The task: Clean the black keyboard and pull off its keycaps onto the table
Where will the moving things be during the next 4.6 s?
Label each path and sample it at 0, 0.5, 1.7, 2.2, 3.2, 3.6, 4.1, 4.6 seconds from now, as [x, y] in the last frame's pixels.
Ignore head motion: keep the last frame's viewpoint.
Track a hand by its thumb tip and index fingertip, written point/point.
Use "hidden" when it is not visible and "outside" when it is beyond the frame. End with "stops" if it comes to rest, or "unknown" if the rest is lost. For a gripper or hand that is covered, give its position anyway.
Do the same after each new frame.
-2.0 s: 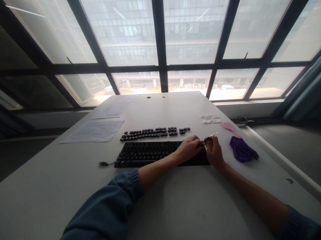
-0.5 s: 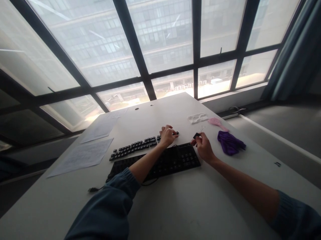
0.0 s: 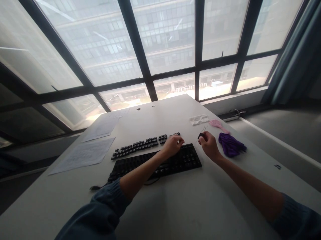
black wire keycap puller: [201, 135] [199, 141] [182, 134] stops
left hand: [183, 141]/[184, 143] [190, 169]/[192, 159] stops
right hand: [200, 137]/[200, 138] [195, 144]/[198, 146] [179, 135]/[184, 138] [183, 135]/[187, 140] [182, 136]/[185, 139] [180, 136]/[184, 139] [181, 138]/[185, 140] [180, 139]/[184, 140]

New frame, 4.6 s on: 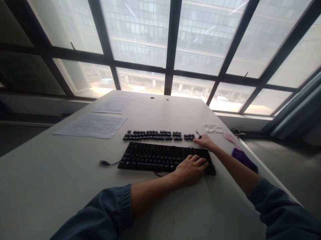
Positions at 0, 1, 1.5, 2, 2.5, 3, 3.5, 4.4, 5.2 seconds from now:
black wire keycap puller: [199, 135] [163, 138] [129, 150] [137, 145] [141, 147] [142, 147] [142, 148] [135, 154] [127, 161]
black keycap: hidden hidden hidden hidden [120, 166] [124, 143] [123, 145] stops
left hand: [205, 173]/[210, 164] [127, 160]/[133, 154] [120, 168]/[121, 165] [124, 170]/[128, 167] [120, 165]/[122, 163] [122, 146]/[125, 142] [120, 143]/[121, 141] [121, 184]/[120, 178] [121, 185]/[122, 180]
right hand: [194, 140]/[198, 143] [157, 139]/[154, 140] [122, 152]/[124, 156] [130, 144]/[130, 151] [134, 145]/[133, 153] [135, 147]/[134, 154] [134, 148]/[133, 155] [126, 159]/[127, 163] [122, 168]/[125, 173]

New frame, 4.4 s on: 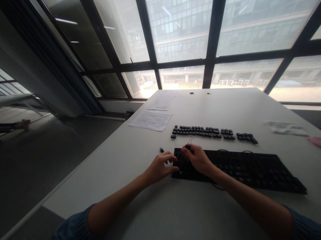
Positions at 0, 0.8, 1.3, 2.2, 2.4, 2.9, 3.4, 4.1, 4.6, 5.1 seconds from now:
black wire keycap puller: [189, 145] [183, 151] [180, 152] [187, 157] [187, 156] [190, 150] [192, 147] [194, 144] [195, 143] [191, 148]
black keycap: hidden hidden hidden hidden hidden hidden [183, 159] [175, 136] [176, 136] [179, 137]
left hand: [179, 169]/[177, 164] [179, 170]/[178, 167] [179, 170]/[177, 166] [185, 167]/[185, 165] [185, 166]/[185, 165] [185, 166]/[186, 162] [184, 161]/[187, 158] [179, 138]/[179, 135] [178, 138]/[179, 134] [182, 155]/[186, 156]
right hand: [182, 149]/[182, 153] [180, 156]/[182, 161] [179, 157]/[180, 162] [184, 161]/[185, 164] [185, 161]/[185, 164] [186, 156]/[186, 160] [188, 152]/[189, 157] [189, 148]/[190, 154] [190, 147]/[190, 153] [188, 154]/[191, 159]

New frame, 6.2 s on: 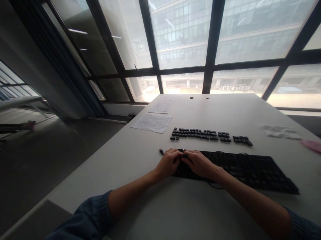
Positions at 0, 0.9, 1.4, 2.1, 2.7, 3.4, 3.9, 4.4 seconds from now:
black wire keycap puller: [184, 153] [190, 146] [194, 142] [194, 142] [194, 144] [189, 150] [187, 151] [192, 154]
black keycap: hidden hidden [187, 152] [179, 138] stops
left hand: [181, 158]/[184, 160] [186, 160]/[185, 154] [186, 154]/[187, 151] [181, 140]/[181, 138] [182, 140]/[185, 141] [185, 153]/[185, 158] [185, 155]/[186, 159] [191, 164]/[189, 164]
right hand: [183, 159]/[184, 162] [187, 151]/[187, 155] [190, 146]/[191, 152] [190, 144]/[190, 152] [191, 147]/[193, 153] [187, 154]/[190, 159] [187, 157]/[187, 161] [190, 158]/[190, 162]

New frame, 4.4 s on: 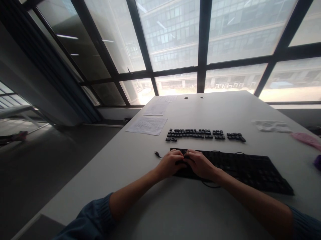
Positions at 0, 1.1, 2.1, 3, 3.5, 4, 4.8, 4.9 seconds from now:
black wire keycap puller: [186, 155] [189, 152] [194, 143] [193, 145] [186, 152] [194, 150] [198, 142] [198, 142]
black keycap: hidden [184, 157] [178, 139] stops
black keycap: hidden hidden hidden hidden hidden [188, 157] [182, 139] [182, 139]
left hand: [186, 165]/[184, 165] [184, 161]/[186, 157] [179, 139]/[179, 137] [181, 148]/[184, 148] [187, 163]/[189, 160] [189, 160]/[190, 157] [182, 140]/[182, 137] [182, 140]/[183, 138]
right hand: [185, 159]/[185, 163] [187, 155]/[187, 158] [190, 146]/[189, 153] [190, 149]/[193, 155] [187, 158]/[185, 161] [190, 153]/[191, 157] [193, 145]/[192, 152] [193, 145]/[192, 152]

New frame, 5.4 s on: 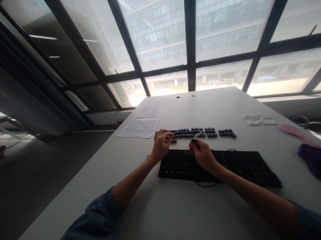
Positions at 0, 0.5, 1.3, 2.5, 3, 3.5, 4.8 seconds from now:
black wire keycap puller: [195, 140] [186, 151] [192, 148] [196, 141] stops
black keycap: hidden hidden hidden [189, 153] [178, 136] [178, 139] [178, 140]
left hand: [172, 138]/[174, 136] [188, 167]/[186, 163] [185, 160]/[185, 157] [188, 156]/[190, 153] [180, 138]/[180, 135] [179, 141]/[179, 139] [176, 141]/[176, 140]
right hand: [190, 144]/[191, 150] [185, 155]/[186, 161] [188, 153]/[189, 158] [192, 143]/[191, 149] stops

